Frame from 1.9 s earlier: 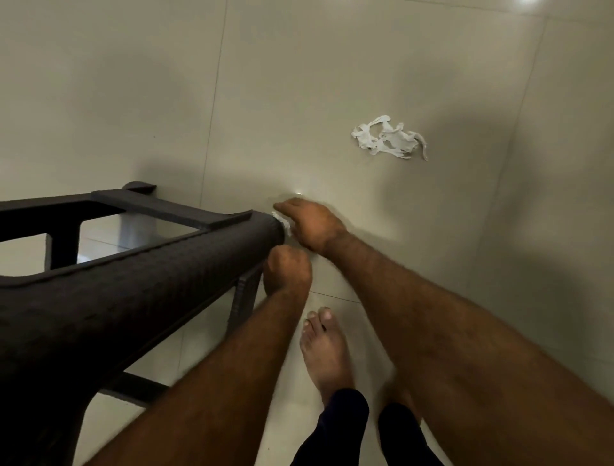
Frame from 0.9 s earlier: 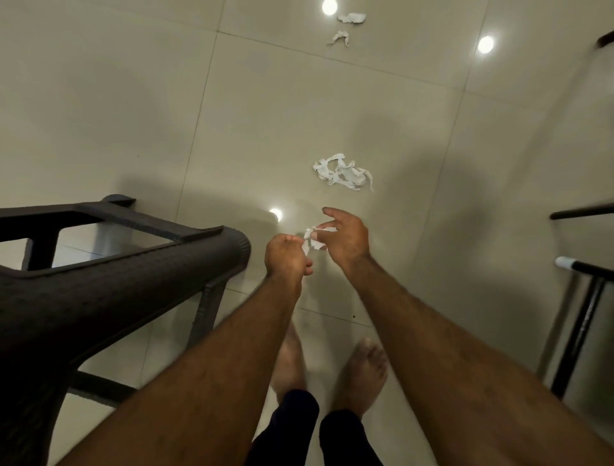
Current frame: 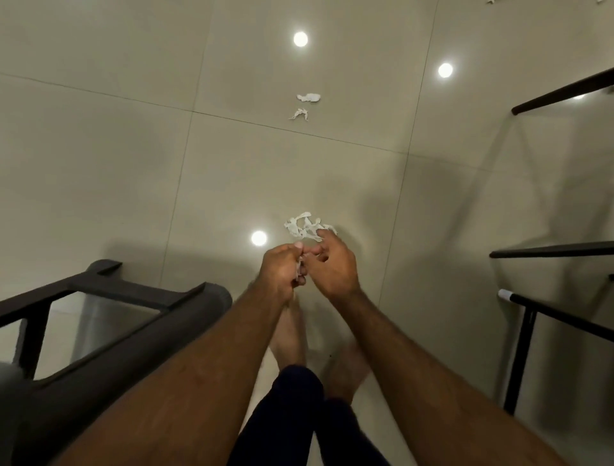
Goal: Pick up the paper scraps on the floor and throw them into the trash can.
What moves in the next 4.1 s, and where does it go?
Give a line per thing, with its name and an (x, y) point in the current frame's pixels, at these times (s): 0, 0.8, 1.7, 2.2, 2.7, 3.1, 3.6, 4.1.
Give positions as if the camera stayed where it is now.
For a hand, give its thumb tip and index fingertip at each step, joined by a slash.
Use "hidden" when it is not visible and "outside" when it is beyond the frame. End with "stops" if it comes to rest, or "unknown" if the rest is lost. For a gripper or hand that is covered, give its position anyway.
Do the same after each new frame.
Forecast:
bunch of white paper scraps: (298, 270) hidden (323, 204) (329, 157) (291, 110) (282, 108) (270, 122) (276, 117)
large shredded paper scrap: (308, 227) (288, 225) (337, 171) (342, 132) hidden hidden hidden hidden
small twisted paper scrap: (300, 114) (300, 114) (300, 114) (300, 114) (300, 114) (300, 114) (295, 116) (287, 121)
left hand: (300, 245)/(309, 251) (268, 229)/(275, 235) (316, 167)/(337, 185) (340, 117)/(348, 133) (295, 102)/(301, 101) (280, 106)/(290, 100) (273, 116)/(275, 116) (279, 107)/(285, 110)
right hand: (311, 254)/(313, 234) (302, 234)/(298, 224) (332, 180)/(334, 173) (335, 136)/(354, 104) (331, 92)/(326, 86) (317, 94)/(310, 93) (304, 106)/(300, 104) (302, 122)/(298, 125)

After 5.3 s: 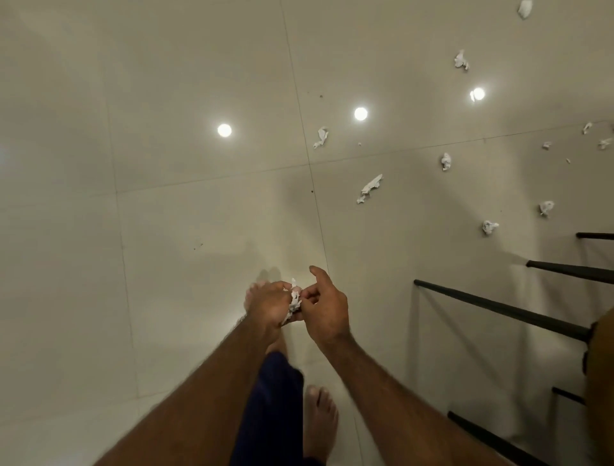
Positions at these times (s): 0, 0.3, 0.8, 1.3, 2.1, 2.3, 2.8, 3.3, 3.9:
bunch of white paper scraps: (294, 301) (298, 256) (317, 218) (317, 220) (336, 189) (335, 175) (310, 153) (289, 150) (303, 148)
long torn paper strip: (370, 187) (370, 187) (370, 187) (369, 190) (357, 181) (350, 180) (345, 140) hidden hidden
curled paper scrap: (321, 137) (321, 137) (321, 137) (321, 137) (321, 137) (321, 137) (321, 137) (305, 144) (357, 144)
left hand: (298, 294)/(304, 295) (301, 251)/(306, 252) (313, 211)/(319, 211) (313, 214)/(319, 214) (334, 181)/(342, 181) (338, 164)/(340, 167) (312, 146)/(313, 148) (292, 144)/(293, 145) (306, 142)/(307, 143)
right hand: (306, 303)/(308, 268) (307, 258)/(311, 233) (359, 210)/(363, 197) (363, 202)/(366, 188) (349, 184)/(351, 173) (355, 179)/(352, 170) (344, 138)/(339, 135) (319, 143)/(313, 139) (365, 143)/(362, 144)

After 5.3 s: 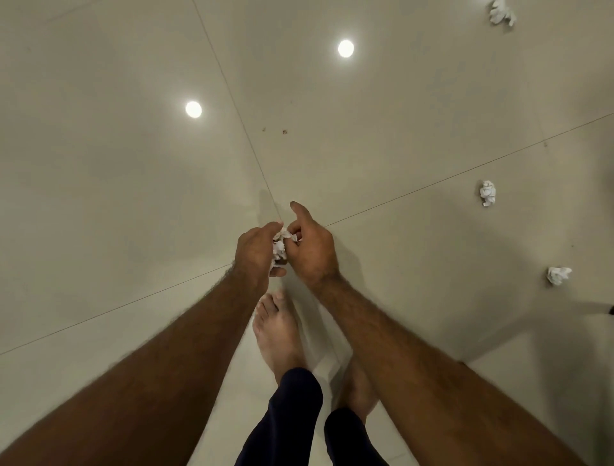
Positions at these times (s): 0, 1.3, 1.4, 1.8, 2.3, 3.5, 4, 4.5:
bunch of white paper scraps: (279, 250) (281, 234) (300, 222) (438, 145) (506, 124) (523, 170) (513, 170) (535, 166)
left hand: (283, 226)/(290, 236) (295, 227)/(298, 228) (316, 213)/(319, 213) (457, 143)/(462, 144) (520, 127)/(521, 131) (527, 178)/(533, 180) (525, 177)/(518, 178) (547, 173)/(542, 175)
right hand: (293, 239)/(293, 204) (378, 236)/(366, 213) (423, 244)/(412, 214) (543, 220)/(526, 203) (516, 187)/(510, 178) (555, 272)/(575, 267) (559, 285)/(568, 276) outside

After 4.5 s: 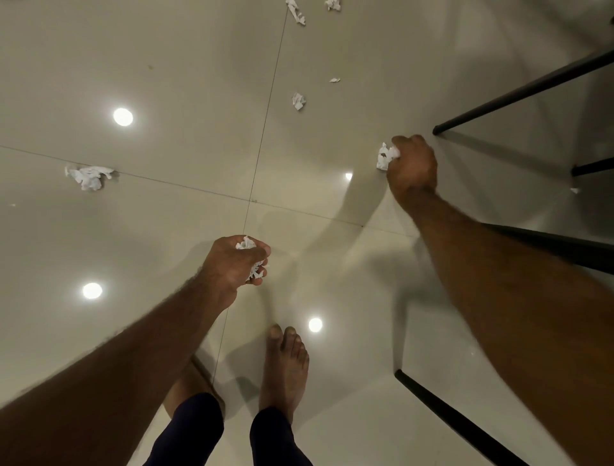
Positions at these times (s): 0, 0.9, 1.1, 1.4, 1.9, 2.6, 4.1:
bunch of white paper scraps: (252, 259) (247, 238) (237, 231) (157, 216) (73, 207) (10, 230) outside
pointed crumpled paper wad: (387, 157) (354, 164) (295, 171) (200, 183) (140, 201) hidden hidden
left hand: (265, 252)/(266, 253) (260, 226)/(261, 226) (245, 210)/(248, 204) (158, 178)/(176, 164) (86, 182)/(99, 169) (13, 210)/(14, 204) outside
right hand: (400, 163)/(396, 149) (345, 172)/(342, 164) (271, 180)/(298, 139) (164, 194)/(199, 134) (79, 209)/(89, 120) (83, 185)/(59, 166) outside

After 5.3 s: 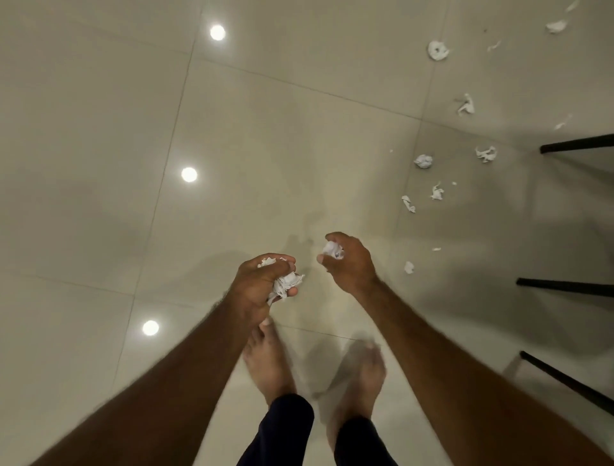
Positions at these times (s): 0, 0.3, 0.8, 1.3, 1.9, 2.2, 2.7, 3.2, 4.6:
bunch of white paper scraps: (284, 282) (348, 298) (354, 304) (372, 287) (401, 266) (448, 245) (463, 207) (444, 200) (396, 195)
smooth oval paper wad: (333, 251) (405, 284) hidden hidden (440, 241) (468, 224) hidden hidden hidden
left hand: (295, 271)/(298, 267) (358, 287)/(361, 284) (366, 295)/(362, 292) (381, 278)/(382, 275) (410, 257)/(411, 256) (458, 235)/(459, 230) (481, 203)/(485, 184) (466, 191)/(465, 186) (410, 186)/(410, 184)
right hand: (319, 257)/(325, 241) (400, 289)/(397, 285) (410, 278)/(402, 268) (447, 258)/(442, 244) (436, 245)/(439, 228) (463, 225)/(472, 206) (481, 191)/(463, 183) (484, 162)/(454, 166) (412, 219)/(405, 214)

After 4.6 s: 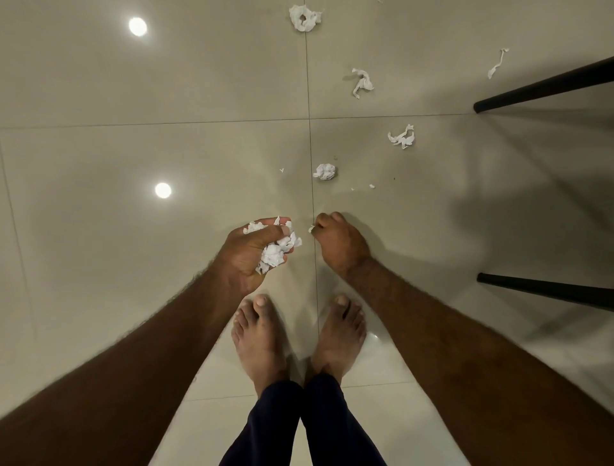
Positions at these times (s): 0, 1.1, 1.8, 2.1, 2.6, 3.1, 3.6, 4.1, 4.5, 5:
bunch of white paper scraps: (274, 249) (296, 230) (304, 217) (308, 201) (298, 200) (294, 135) (315, 112) (343, 42) (329, 103) (311, 119)
tangled paper scrap: (402, 137) (396, 137) (392, 140) (337, 184) hidden hidden hidden hidden hidden hidden
thin bent paper strip: hidden hidden hidden (395, 135) (395, 135) (395, 135) (395, 135) (395, 135) (395, 135) (374, 135)
left hand: (290, 232)/(291, 229) (315, 216)/(311, 210) (321, 200)/(319, 194) (322, 177)/(320, 170) (302, 188)/(311, 169) (309, 120)/(312, 125) (366, 59)/(352, 85) (381, 31)/(370, 30) (356, 88)/(349, 85) (333, 104)/(328, 103)
right hand: (330, 245)/(321, 240) (415, 152)/(399, 136) (385, 154)/(383, 145) (336, 190)/(347, 170) (318, 195)/(323, 151) (297, 140)/(312, 80) (339, 112)/(395, 28) (403, 21)/outside (426, 125)/(423, 118) (383, 136)/(375, 124)

